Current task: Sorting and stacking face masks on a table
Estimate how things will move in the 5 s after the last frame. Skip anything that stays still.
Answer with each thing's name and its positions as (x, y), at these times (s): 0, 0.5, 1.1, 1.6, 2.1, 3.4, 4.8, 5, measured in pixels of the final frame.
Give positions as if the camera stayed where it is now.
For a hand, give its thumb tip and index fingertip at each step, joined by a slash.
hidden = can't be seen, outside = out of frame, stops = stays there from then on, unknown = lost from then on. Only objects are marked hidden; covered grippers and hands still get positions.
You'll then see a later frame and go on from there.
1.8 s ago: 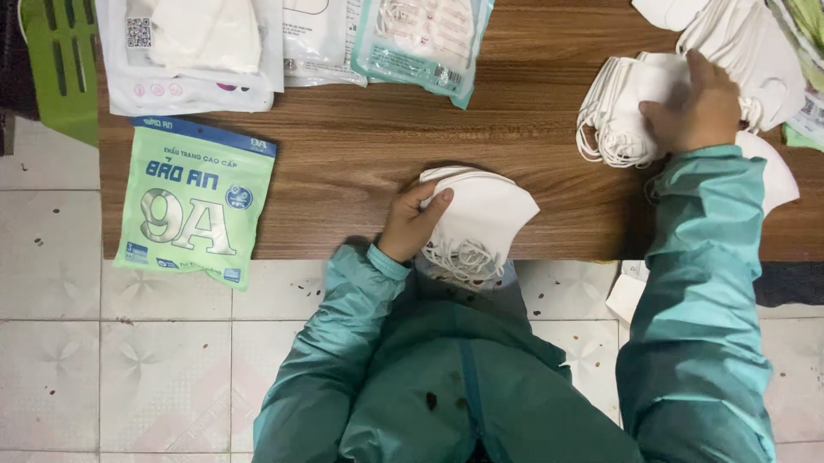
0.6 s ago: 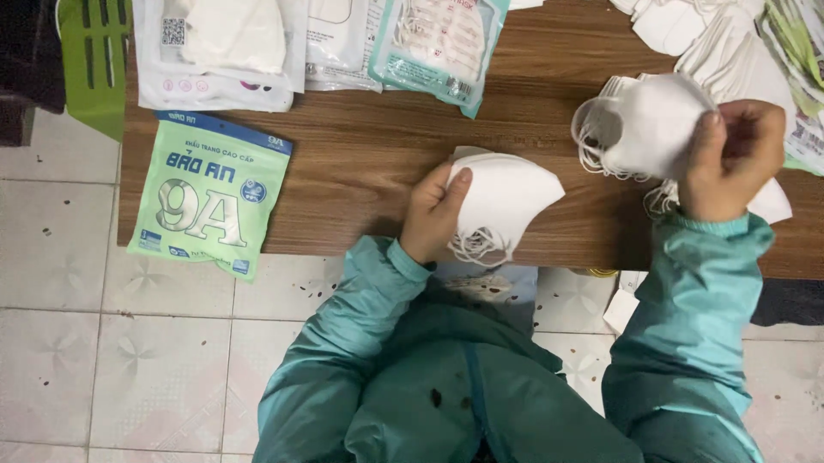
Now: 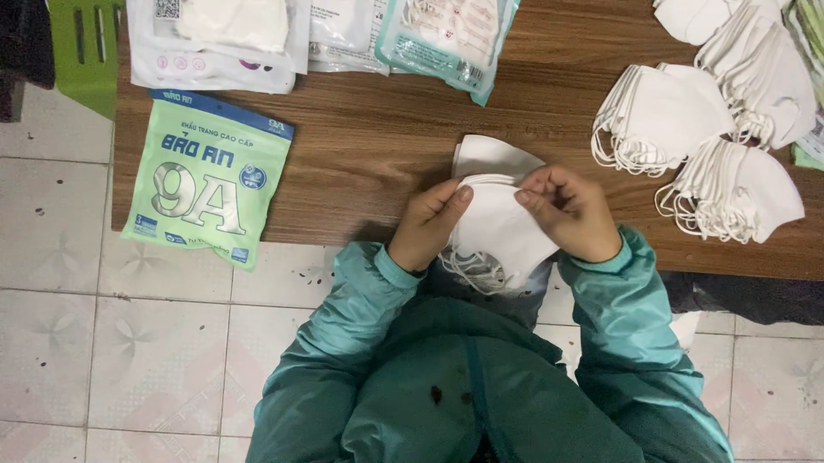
stack of white face masks: (496, 231) (430, 204) (486, 195) (488, 187) (486, 188) stops
stack of white face masks: (496, 156) (510, 178) (628, 129) (584, 114) stops
white face mask: hidden hidden hidden (613, 125) (603, 126) (491, 192) hidden hidden
left hand: (468, 185)/(483, 178) (390, 173)/(399, 162) (450, 168)/(465, 162) (456, 160)/(470, 152) (454, 161)/(470, 155) (458, 167)/(468, 156) stops
right hand: (515, 195)/(517, 186) (509, 191)/(536, 147) (617, 151)/(665, 109) (638, 129)/(668, 98) (618, 137)/(637, 119) (544, 163)/(554, 156) (609, 141)/(635, 117) (624, 132)/(635, 110)

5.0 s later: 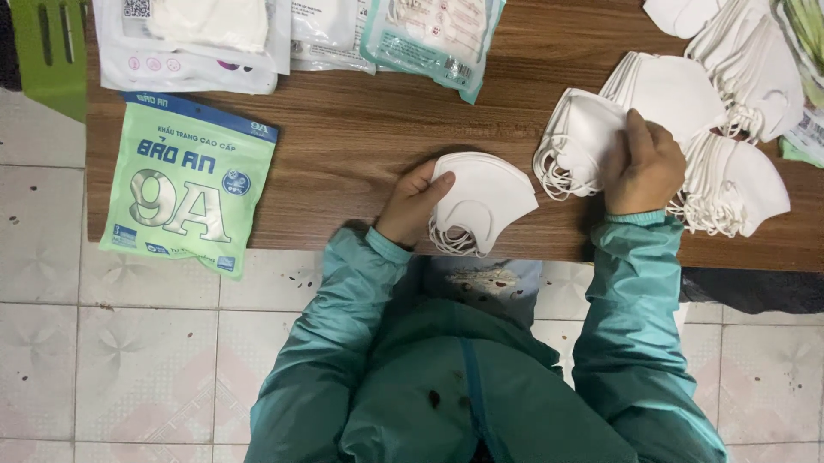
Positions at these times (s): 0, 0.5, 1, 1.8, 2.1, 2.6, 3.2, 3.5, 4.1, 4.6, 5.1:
white face mask: (595, 135) (559, 178) (482, 203) hidden hidden hidden hidden hidden hidden hidden hidden
white face mask: hidden hidden (604, 138) (596, 137) (598, 142) (504, 207) (486, 205) hidden hidden hidden hidden
white face mask: hidden hidden hidden hidden hidden hidden hidden (584, 136) (595, 144) (498, 210) (481, 204)
right hand: (619, 134)/(630, 112) (594, 156)/(602, 147) (501, 182)/(506, 176) (601, 147)/(644, 104) (641, 139)/(646, 139) (526, 184)/(533, 170) (504, 182)/(510, 174) (589, 137)/(615, 110) (642, 134)/(641, 134) (508, 179)/(518, 170) (503, 177)/(510, 164)

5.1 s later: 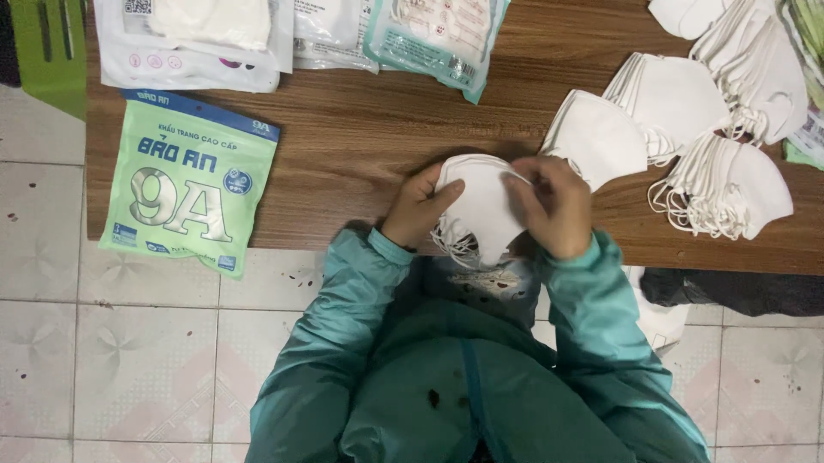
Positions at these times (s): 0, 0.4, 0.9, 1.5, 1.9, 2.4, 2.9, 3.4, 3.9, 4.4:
white face mask: hidden (604, 136) (604, 136) (604, 136) (597, 138) (607, 152) (501, 229) hidden hidden hidden
white face mask: hidden hidden hidden hidden hidden hidden hidden (604, 131) (590, 134) (567, 174)
right hand: (507, 179)/(514, 166) (558, 225)/(561, 213) (604, 222)/(611, 220) (593, 149)/(625, 116) (600, 145)/(623, 120) (611, 148)/(622, 138) (503, 206)/(509, 176) (540, 159)/(548, 155) (586, 150)/(621, 122) (576, 178)/(606, 140)

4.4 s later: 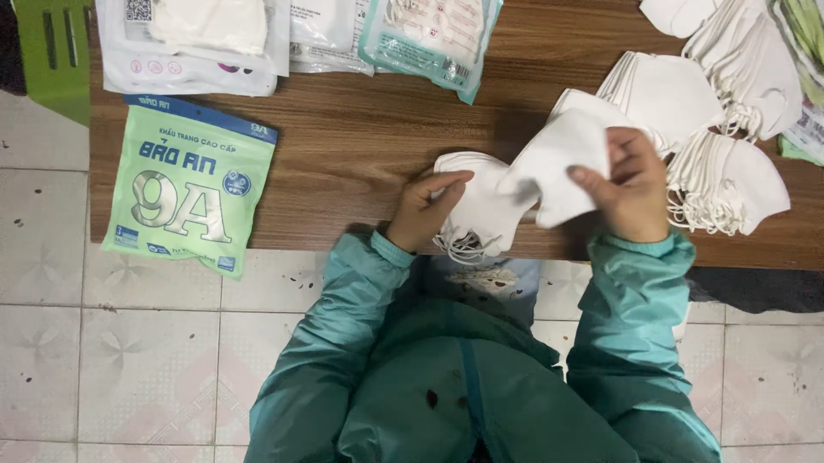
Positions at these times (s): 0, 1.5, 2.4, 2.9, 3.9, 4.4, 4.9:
stack of white face masks: (587, 108) (587, 108) (587, 108) (587, 108) (614, 136) (514, 216) (481, 211)
small stack of white face masks: hidden (482, 204) (478, 217) (480, 215) (473, 213) (455, 217) (455, 220)
white face mask: hidden (592, 139) (483, 215) hidden hidden hidden hidden
white face mask: hidden hidden hidden hidden (628, 132) (540, 202) (496, 200)
left hand: (463, 184)/(472, 172) (443, 188)/(451, 173) (433, 197)/(442, 189) (436, 190)/(450, 183) (437, 188)/(451, 184) (436, 190)/(447, 184) (443, 189)/(457, 186)
right hand: (570, 171)/(598, 133) (629, 140)/(634, 140) (543, 168)/(549, 161) (587, 153)/(630, 119) (689, 146)/(687, 141) (561, 173)/(565, 167) (530, 179)/(528, 180)

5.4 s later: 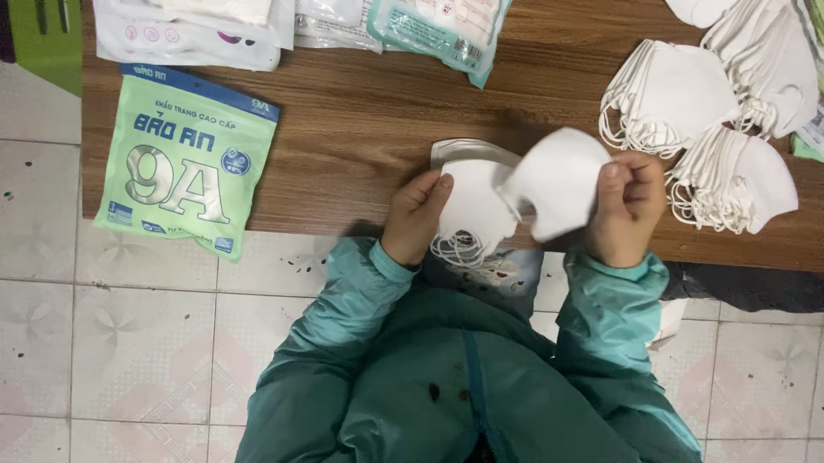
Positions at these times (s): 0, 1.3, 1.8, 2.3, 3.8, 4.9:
stack of white face masks: (466, 152) (515, 174) (594, 130) (588, 123) stops
small stack of white face masks: (474, 208) (445, 182) (473, 183) (459, 187) (479, 189) (480, 193)
white face mask: hidden hidden (606, 126) (530, 183) (484, 186) hidden
white face mask: hidden hidden hidden hidden (603, 137) (487, 191)
left hand: (450, 176)/(461, 173) (411, 152)/(420, 140) (437, 162)/(447, 148) (436, 159)/(447, 146) (442, 165)/(456, 152) (447, 169)/(462, 159)
right hand: (621, 163)/(620, 159) (503, 182)/(527, 143) (634, 130)/(655, 109) (571, 157)/(578, 148) (648, 128)/(653, 126) (603, 131)/(640, 96)

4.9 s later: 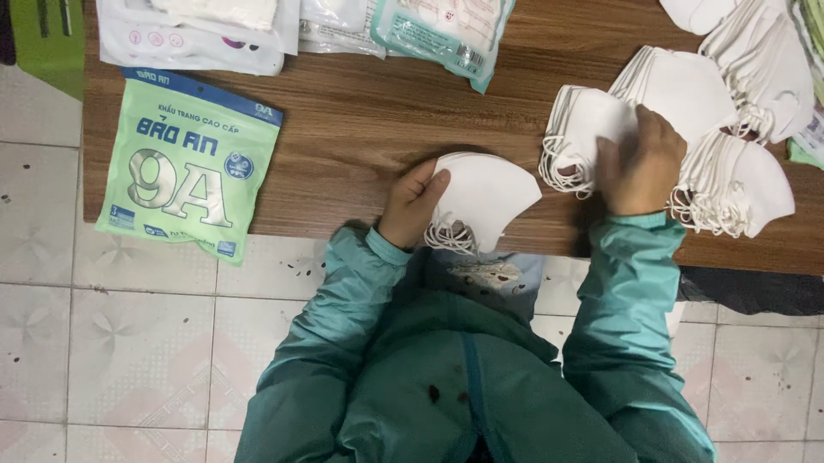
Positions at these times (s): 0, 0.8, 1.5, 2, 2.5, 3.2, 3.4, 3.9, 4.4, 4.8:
small stack of white face masks: (480, 197) (480, 196) (475, 199) (482, 198) (483, 197) (461, 199) (475, 201) stops
white face mask: (599, 129) (593, 141) (481, 197) hidden hidden hidden hidden hidden hidden hidden
white face mask: hidden hidden hidden (591, 126) (598, 127) (512, 201) (484, 198) hidden hidden hidden
right hand: (600, 136)/(637, 102) (639, 132)/(653, 137) (502, 171)/(511, 161) (595, 131)/(617, 114) (603, 138)/(633, 111) (525, 184)/(536, 173) (502, 184)/(512, 172) (569, 147)/(576, 141) (607, 146)/(638, 112) (610, 148)/(629, 119)

